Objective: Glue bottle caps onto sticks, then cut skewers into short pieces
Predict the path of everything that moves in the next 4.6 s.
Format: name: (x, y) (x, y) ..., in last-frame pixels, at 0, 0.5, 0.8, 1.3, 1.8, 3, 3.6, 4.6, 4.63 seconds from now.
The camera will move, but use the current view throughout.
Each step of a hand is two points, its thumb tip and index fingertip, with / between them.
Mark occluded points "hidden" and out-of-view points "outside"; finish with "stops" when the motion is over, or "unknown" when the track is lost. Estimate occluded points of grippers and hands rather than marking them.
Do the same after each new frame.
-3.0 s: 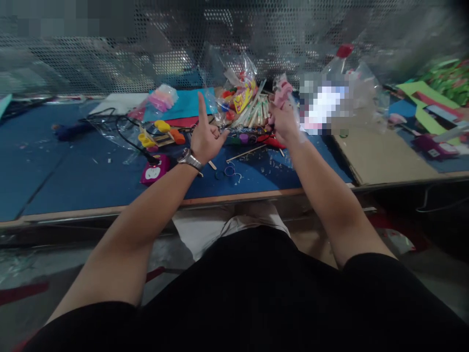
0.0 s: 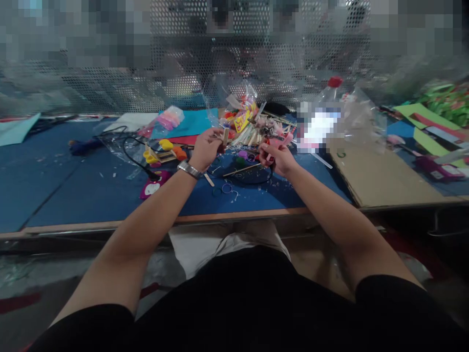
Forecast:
glued wooden craft stick frame: (224, 137) (230, 130) (234, 136) stops
left hand: (223, 139)/(224, 131) (226, 139)/(228, 136) (230, 142)/(230, 139) stops
right hand: (257, 141)/(265, 148) (250, 154)/(259, 159) (248, 156)/(259, 161) (249, 153)/(263, 164) stops

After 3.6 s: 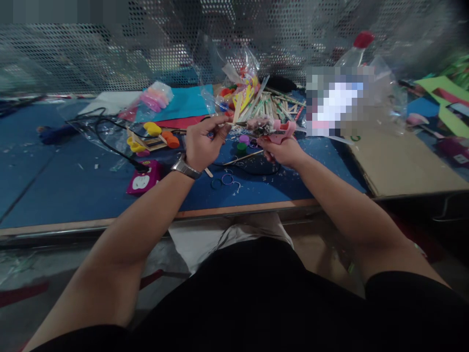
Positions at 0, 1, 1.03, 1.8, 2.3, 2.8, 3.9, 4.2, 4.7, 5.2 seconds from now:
pink hot glue gun: (276, 130) (277, 130) (277, 130) (276, 129) (278, 128) (278, 130) (286, 120) (291, 121) (284, 122) (250, 135)
glued wooden craft stick frame: (234, 120) (234, 121) (234, 121) (233, 118) (233, 118) (234, 115) (251, 133) (256, 143) (233, 118) (201, 106)
left hand: (230, 125)/(232, 121) (232, 126)/(232, 121) (232, 126)/(232, 121) (230, 124)/(231, 120) (231, 124)/(230, 120) (234, 123)/(232, 123) (248, 142)/(248, 139) (253, 153)/(252, 149) (239, 130)/(232, 134) (202, 101)/(204, 106)
right hand: (251, 139)/(267, 153) (253, 139)/(267, 153) (253, 139)/(267, 153) (254, 138)/(267, 152) (255, 135)/(263, 142) (253, 137)/(258, 139) (260, 125)/(267, 129) (257, 127)/(271, 127) (253, 132)/(265, 133) (242, 153)/(239, 142)

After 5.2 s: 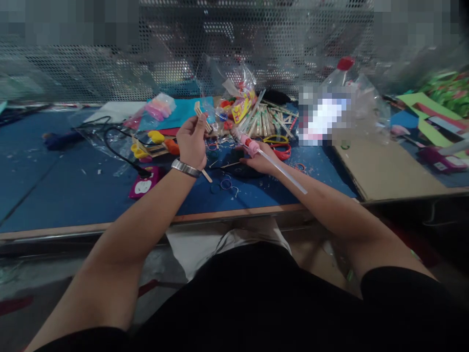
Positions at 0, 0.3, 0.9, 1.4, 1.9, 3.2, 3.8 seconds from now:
pink hot glue gun: (248, 144) (247, 143) (265, 131) (275, 128) (278, 129) stops
glued wooden craft stick frame: (202, 117) (201, 117) (216, 120) (241, 141) (238, 139) (244, 143) (243, 143)
green bottle cap: (243, 152) (245, 150) (249, 146) (249, 143) (251, 139) (253, 144) (251, 145)
left hand: (203, 113)/(205, 117) (205, 112)/(206, 116) (220, 127)/(222, 127) (241, 154)/(242, 155) (241, 147)/(242, 147) (245, 154)/(246, 148) (245, 152)/(245, 148)
right hand: (240, 160)/(237, 149) (243, 162)/(238, 150) (242, 151)/(252, 143) (248, 141)/(261, 139) (248, 140)/(263, 137) (249, 143)/(265, 138) (249, 146)/(265, 139)

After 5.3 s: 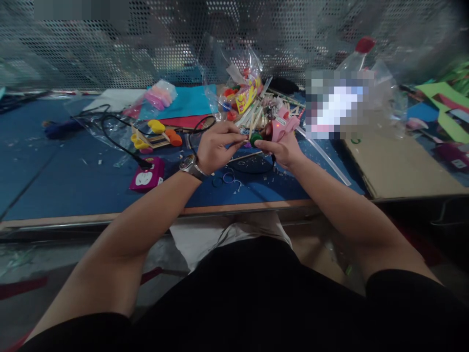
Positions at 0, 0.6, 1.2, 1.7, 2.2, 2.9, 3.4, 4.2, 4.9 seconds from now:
pink hot glue gun: (284, 122) (282, 124) (282, 125) (282, 125) (282, 124) (287, 127) (287, 131) (287, 131) (289, 124)
left hand: (246, 141)/(249, 140) (246, 140)/(249, 140) (245, 141)/(249, 141) (246, 142)/(250, 142) (247, 143)/(249, 140) (250, 145)/(249, 135) (251, 146)/(251, 138) (252, 146)/(252, 138) (250, 148)/(239, 139)

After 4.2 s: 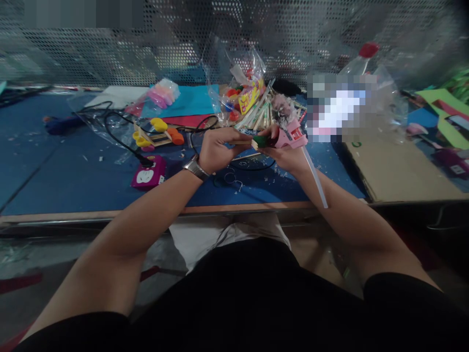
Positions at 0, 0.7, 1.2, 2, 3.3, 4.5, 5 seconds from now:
pink hot glue gun: (289, 133) (291, 126) (290, 124) (293, 124) (292, 124) (289, 128) (286, 132)
green bottle cap: (260, 141) (261, 133) (254, 122) (259, 137) (259, 136) hidden hidden
left hand: (254, 147)/(254, 139) (251, 149)/(241, 140) (251, 150)/(257, 143) (256, 162)/(258, 157) (258, 160)/(258, 154) (253, 150)/(255, 141) (251, 152)/(257, 141)
right hand: (253, 151)/(272, 140) (256, 145)/(273, 134) (259, 134)/(271, 135) (266, 134)/(272, 133) (267, 128)/(271, 137) (255, 141)/(260, 131) (254, 146)/(257, 139)

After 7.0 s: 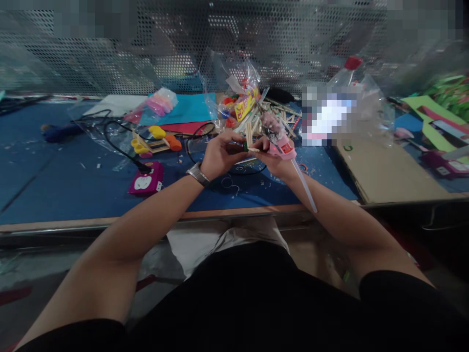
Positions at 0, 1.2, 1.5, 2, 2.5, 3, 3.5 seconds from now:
glued wooden craft stick frame: (250, 142) (251, 143) (250, 144) (227, 125) (220, 122) (224, 124) (225, 125)
green bottle cap: hidden (246, 151) (242, 147) (223, 131) (218, 128) hidden hidden
left hand: (253, 157)/(244, 144) (252, 161)/(247, 137) (249, 156)/(251, 146) (238, 138)/(231, 128) (230, 130)/(223, 120) (232, 133)/(226, 120) (231, 136)/(226, 120)
right hand: (247, 152)/(265, 152) (247, 153)/(265, 150) (247, 154)/(264, 151) (264, 141)/(271, 146) (266, 144)/(271, 149) stops

